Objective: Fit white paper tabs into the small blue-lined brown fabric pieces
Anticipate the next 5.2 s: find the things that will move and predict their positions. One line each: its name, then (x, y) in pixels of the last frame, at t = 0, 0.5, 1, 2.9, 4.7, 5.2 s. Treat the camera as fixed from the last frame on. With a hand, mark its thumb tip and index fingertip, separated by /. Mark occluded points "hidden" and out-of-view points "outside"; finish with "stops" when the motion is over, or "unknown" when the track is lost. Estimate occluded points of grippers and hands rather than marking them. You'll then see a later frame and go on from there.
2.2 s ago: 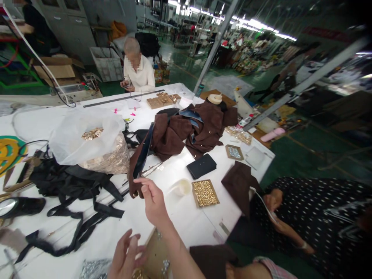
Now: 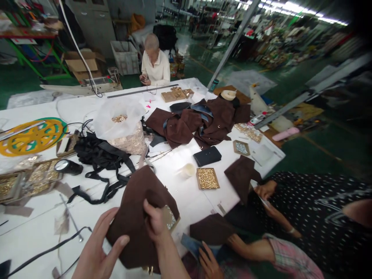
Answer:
brown fabric piece with blue lining: (138, 215) (103, 263) outside outside outside outside
left hand: (126, 232)/(119, 212) outside/(62, 261) outside/(81, 276) outside unknown
right hand: (143, 201)/(135, 200) outside outside outside (179, 193)/(179, 196) outside/(134, 278)

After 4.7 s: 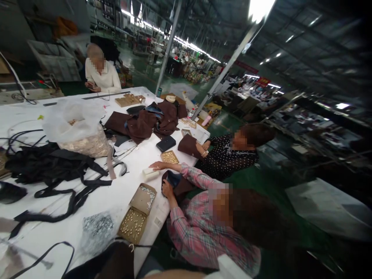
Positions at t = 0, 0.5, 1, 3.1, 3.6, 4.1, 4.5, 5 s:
brown fabric piece with blue lining: (109, 263) outside outside outside outside outside stops
right hand: (149, 161)/(150, 166) (130, 251)/(128, 245) outside/(117, 263) (153, 181)/(158, 177) (153, 177)/(155, 175) (146, 183)/(147, 178) (143, 183)/(145, 179) (141, 184)/(142, 180)

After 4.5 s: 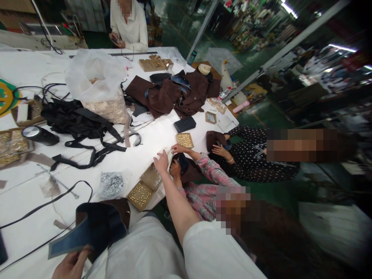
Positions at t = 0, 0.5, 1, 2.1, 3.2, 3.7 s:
white paper tab: hidden hidden hidden (158, 148) (165, 135) (133, 158)
curled stack of white paper tabs: (166, 153) (164, 153) (159, 149) (158, 155) hidden (165, 161)
left hand: (88, 247)/(88, 252) (88, 247)/(88, 253) (88, 246)/(88, 253) (89, 243)/(88, 250) (96, 237)/(96, 247) (95, 213)/(103, 216)
right hand: (155, 158)/(157, 154) (153, 158)/(154, 155) (158, 154)/(159, 149) (162, 148)/(162, 150) (164, 140)/(162, 140) (143, 157)/(141, 154)

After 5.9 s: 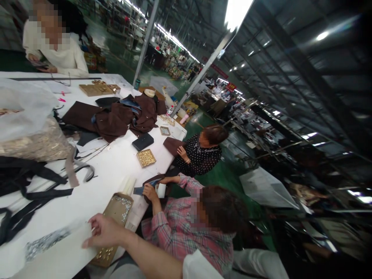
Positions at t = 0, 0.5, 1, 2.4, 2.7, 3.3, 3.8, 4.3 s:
white paper tab: (55, 254) (50, 261) (89, 206) outside outside outside outside outside
right hand: (75, 258)/(84, 226) outside/(44, 250) (87, 231)/(96, 204) outside outside outside outside outside

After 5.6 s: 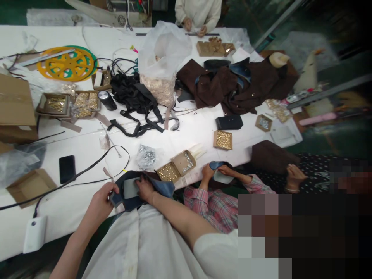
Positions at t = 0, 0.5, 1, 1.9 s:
brown fabric piece with blue lining: (135, 194) (138, 189) (136, 186) (139, 192)

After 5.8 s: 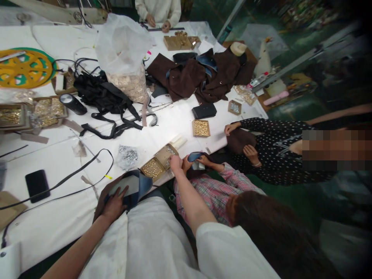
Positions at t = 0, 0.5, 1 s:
brown fabric piece with blue lining: (123, 194) (123, 194) (117, 199)
right hand: (170, 159)/(172, 160) (173, 159)/(172, 160) (134, 157)/(132, 158)

